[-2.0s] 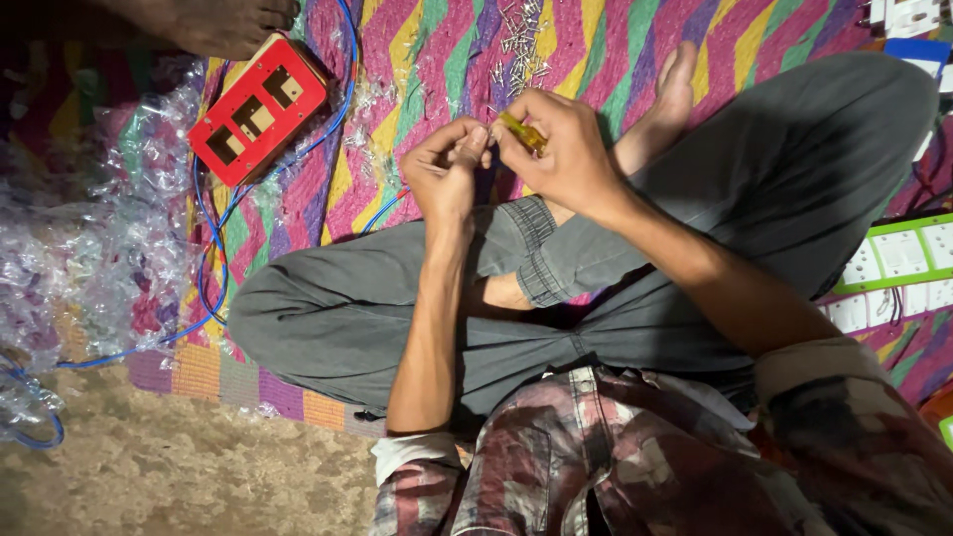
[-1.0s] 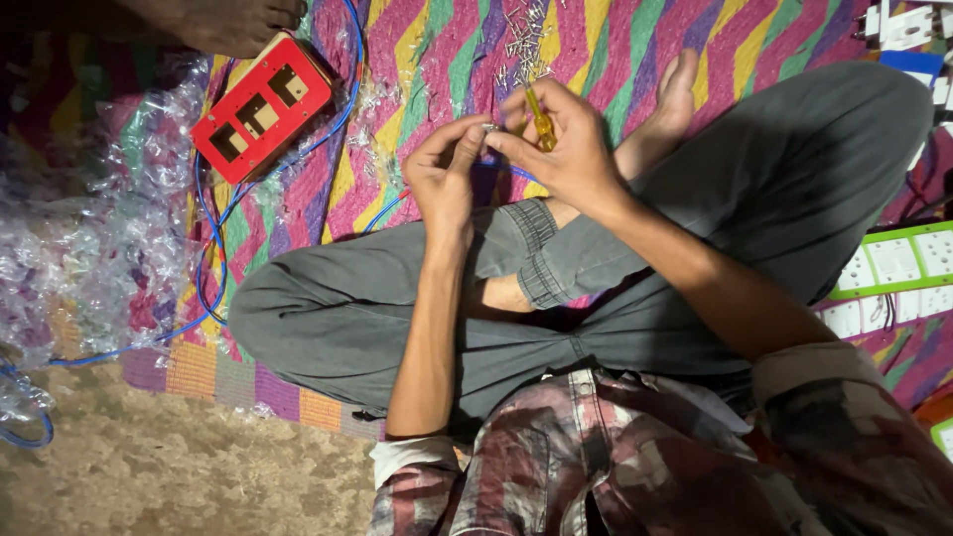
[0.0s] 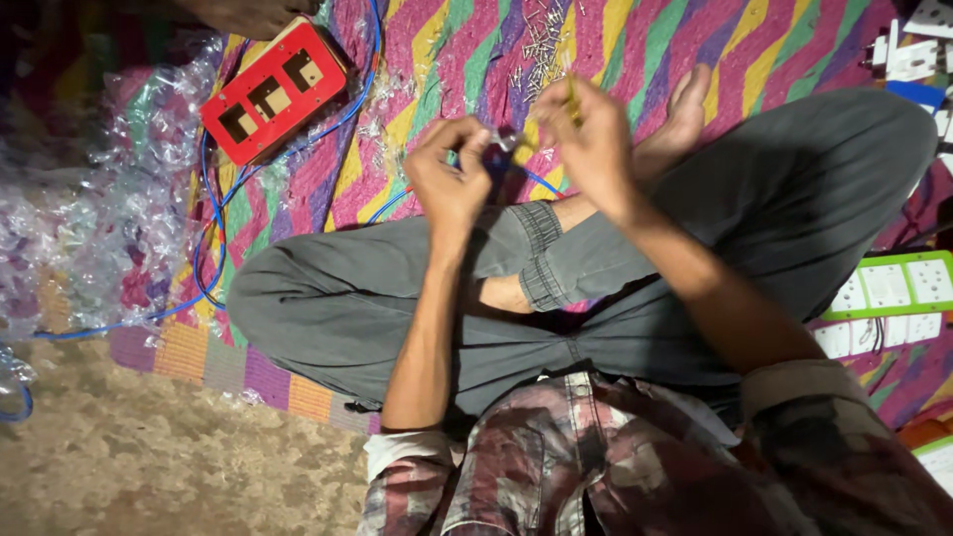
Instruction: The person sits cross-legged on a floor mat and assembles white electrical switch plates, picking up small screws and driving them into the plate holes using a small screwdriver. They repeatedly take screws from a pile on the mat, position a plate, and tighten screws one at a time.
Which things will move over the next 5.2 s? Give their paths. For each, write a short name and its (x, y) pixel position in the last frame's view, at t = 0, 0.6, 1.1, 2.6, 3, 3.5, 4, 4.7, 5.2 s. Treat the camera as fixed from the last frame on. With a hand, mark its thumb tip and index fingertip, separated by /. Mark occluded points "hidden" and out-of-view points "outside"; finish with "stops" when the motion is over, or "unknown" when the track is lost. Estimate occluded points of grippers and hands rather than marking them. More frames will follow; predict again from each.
small yellow screwdriver: (572, 104) (668, 53) (616, 97) (571, 119) (592, 124) hidden hidden (548, 130) (545, 129)
left hand: (476, 134)/(476, 128) (250, 200)/(187, 185) (374, 120)/(355, 115) (408, 155)/(386, 135) (404, 127)/(398, 132) (402, 121)/(377, 124) (394, 126)/(391, 123) (498, 148)/(488, 128) (511, 146)/(490, 122)
right hand: (538, 102)/(539, 107) (634, 43)/(622, 37) (583, 96)/(578, 90) (543, 122)/(548, 126) (559, 119)/(547, 128) outside outside (514, 150)/(509, 130) (508, 165)/(517, 144)

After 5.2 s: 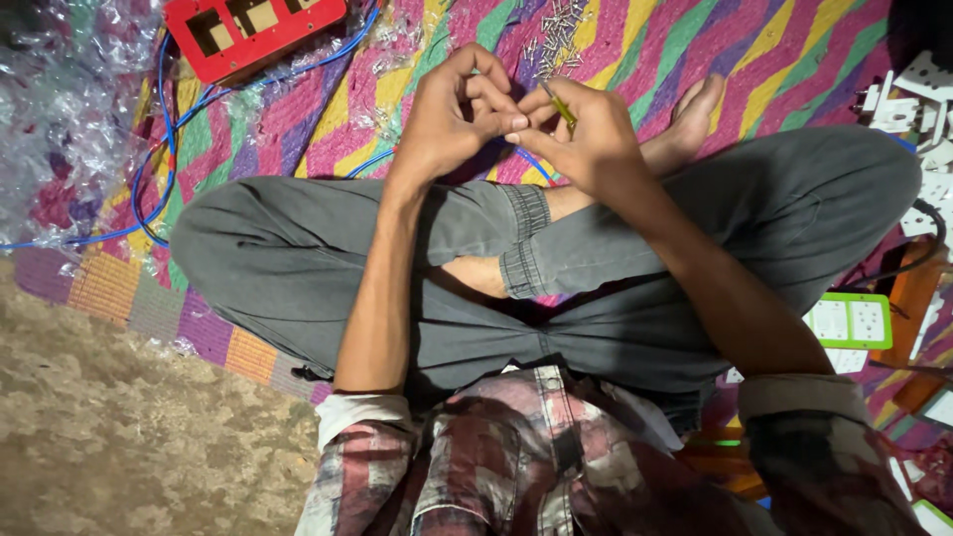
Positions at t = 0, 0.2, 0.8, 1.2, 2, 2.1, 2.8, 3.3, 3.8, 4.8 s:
small yellow screwdriver: (561, 107) (567, 105) (587, 86) hidden hidden hidden (599, 91) (588, 85) (560, 118) (586, 95)
small clear plastic screw packet: (517, 127) (519, 111) (532, 94) (523, 71) (523, 80) (522, 83) (526, 82) (529, 75) (511, 99) (528, 83)
left hand: (521, 119)/(504, 87) (517, 90)/(508, 70) (522, 92)/(523, 90) (502, 74)/(501, 75) (516, 84)/(510, 70) (516, 85)/(514, 70) (512, 84)/(511, 68) (518, 85)/(515, 75) (499, 84)/(502, 76) (516, 90)/(513, 80)
right hand: (516, 139)/(529, 118) (522, 120)/(531, 110) (543, 87)/(540, 82) (555, 86)/(530, 83) (543, 105)/(524, 83) (542, 105)/(526, 82) (585, 54)/(578, 21) (539, 85)/(545, 76) (527, 106)/(533, 96) (536, 93)/(536, 74)

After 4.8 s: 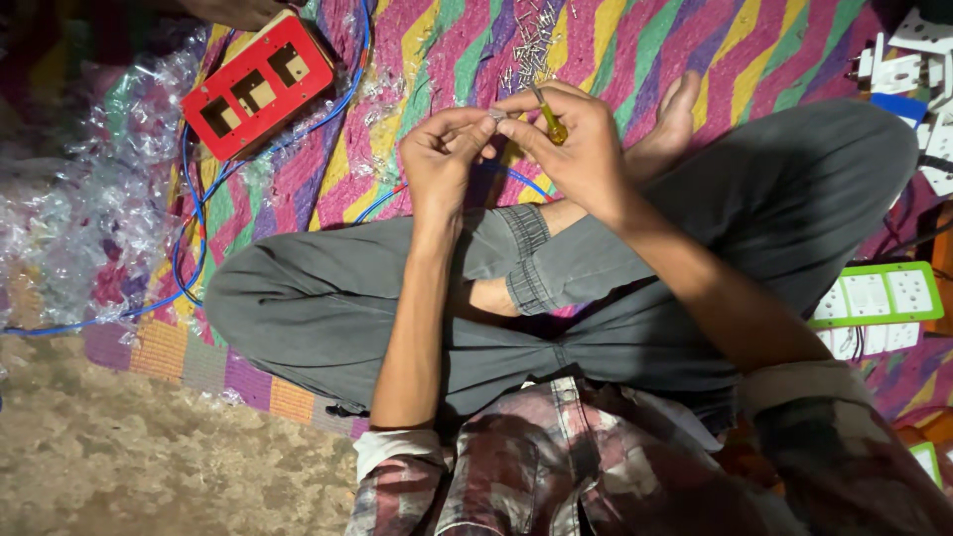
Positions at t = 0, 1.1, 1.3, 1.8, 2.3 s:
small yellow screwdriver: (551, 119) (559, 98) (551, 106) (559, 101) (587, 79)
small clear plastic screw packet: (497, 116) (459, 126) (498, 125) (452, 117) hidden
left hand: (490, 123)/(486, 115) (439, 109)/(440, 105) (491, 118)/(487, 111) (442, 106)/(442, 110) (230, 187)/(218, 177)
right hand: (504, 126)/(501, 109) (520, 107)/(517, 101) (510, 117)/(504, 108) (519, 109)/(521, 104) (559, 63)/(557, 53)

